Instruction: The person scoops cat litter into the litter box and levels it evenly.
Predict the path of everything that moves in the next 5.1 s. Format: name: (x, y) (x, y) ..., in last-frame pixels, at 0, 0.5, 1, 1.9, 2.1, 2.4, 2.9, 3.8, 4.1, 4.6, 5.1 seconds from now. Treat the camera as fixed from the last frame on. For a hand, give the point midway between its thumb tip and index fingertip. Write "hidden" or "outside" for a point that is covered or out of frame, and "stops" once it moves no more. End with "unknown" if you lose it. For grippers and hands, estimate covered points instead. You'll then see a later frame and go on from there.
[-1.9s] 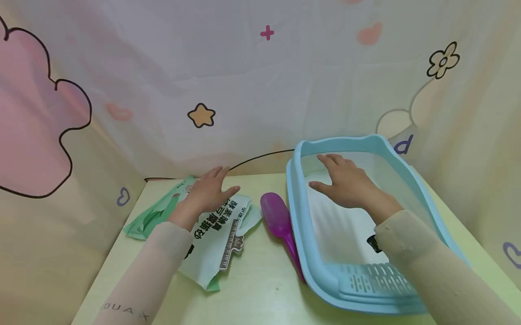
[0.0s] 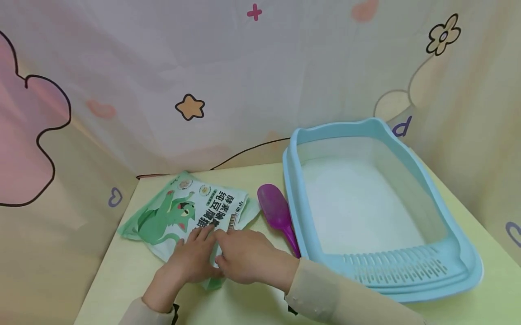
long piano-patterned bag clip: (231, 223) (231, 223) (229, 236) (227, 233) (225, 234) (224, 234) (223, 234) (223, 235) (224, 237) (225, 241) (229, 247)
left hand: (228, 246) (227, 245) (226, 245) (226, 255) (226, 256) stops
right hand: (222, 242) (235, 238) (243, 225) (243, 228) (242, 229) (240, 230) (239, 234) (241, 231) (241, 232) (242, 234) (245, 237)

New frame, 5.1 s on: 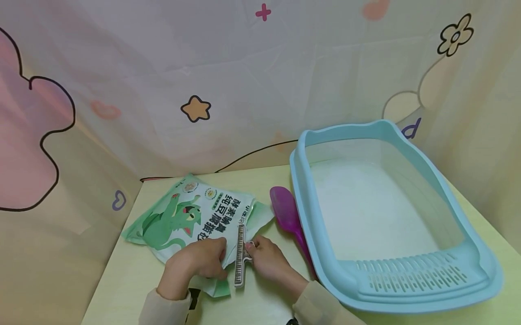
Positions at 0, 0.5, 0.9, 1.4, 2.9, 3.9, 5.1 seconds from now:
long piano-patterned bag clip: (242, 255) (245, 261) (250, 266) (255, 272) (268, 273) (275, 271) (273, 274)
right hand: (252, 242) (254, 247) (258, 251) (263, 256) (271, 255) (274, 254) (279, 260)

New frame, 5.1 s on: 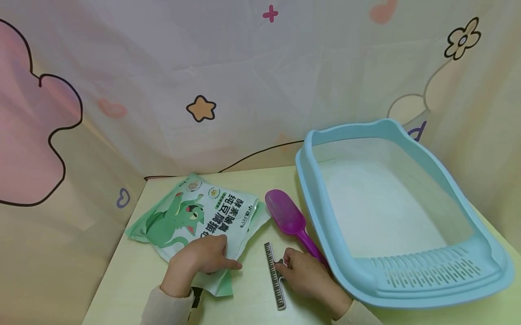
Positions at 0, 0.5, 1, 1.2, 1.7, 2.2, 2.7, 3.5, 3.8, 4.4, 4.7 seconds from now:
left hand: (237, 257) (237, 256) (237, 256) (237, 255) (237, 245) (235, 245) (234, 247) (234, 237) (235, 241) (234, 246) (232, 244)
right hand: (282, 261) (282, 260) (280, 252) (280, 252) (279, 243) (282, 241) (293, 238) (300, 236) stops

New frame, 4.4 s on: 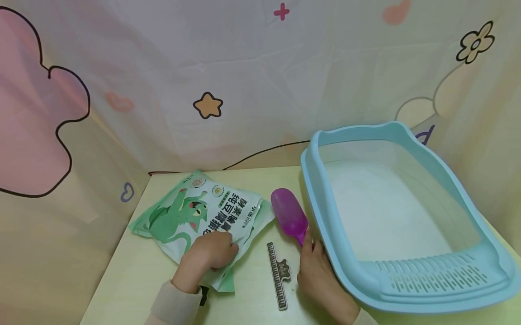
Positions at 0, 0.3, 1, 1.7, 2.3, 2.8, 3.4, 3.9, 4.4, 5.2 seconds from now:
purple plastic scoop: (296, 225) (292, 226) (283, 222) (264, 230) (255, 233) (256, 234) (246, 234) (243, 230) (233, 227) (224, 218)
left hand: (236, 244) (234, 243) (225, 233) (219, 228) (210, 218) (201, 213) (199, 216) (208, 213) stops
right hand: (308, 242) (305, 241) (295, 236) (282, 240) (273, 241) (273, 241) (268, 238) (260, 230) (246, 226) (233, 216)

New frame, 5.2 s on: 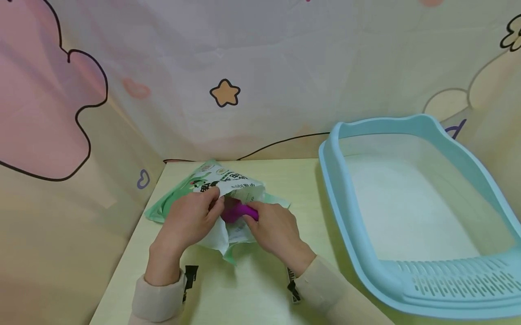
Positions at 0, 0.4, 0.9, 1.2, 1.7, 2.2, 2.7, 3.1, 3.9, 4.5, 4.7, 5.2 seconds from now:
right hand: (249, 208) (243, 204) (241, 212) (237, 214) (234, 215) (233, 211) (235, 209) (240, 203) (255, 209) (254, 207) (254, 205) (263, 215)

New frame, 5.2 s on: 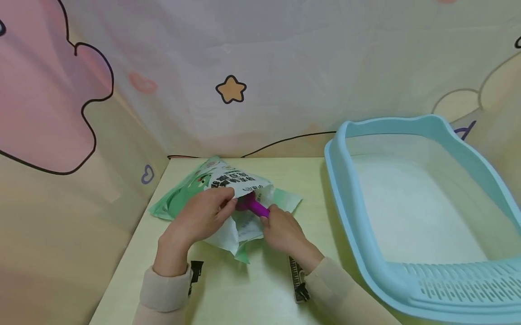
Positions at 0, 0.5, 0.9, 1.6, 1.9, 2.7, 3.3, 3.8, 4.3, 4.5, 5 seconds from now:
purple plastic scoop: (251, 204) (254, 208) (254, 213) (258, 216) (261, 220) (278, 222) (296, 220) (319, 203) (365, 172) (380, 167) (406, 162)
right hand: (267, 214) (272, 220) (272, 224) (278, 230) (282, 233) (304, 237) (324, 237) (349, 224) (390, 202) (402, 196) (431, 187)

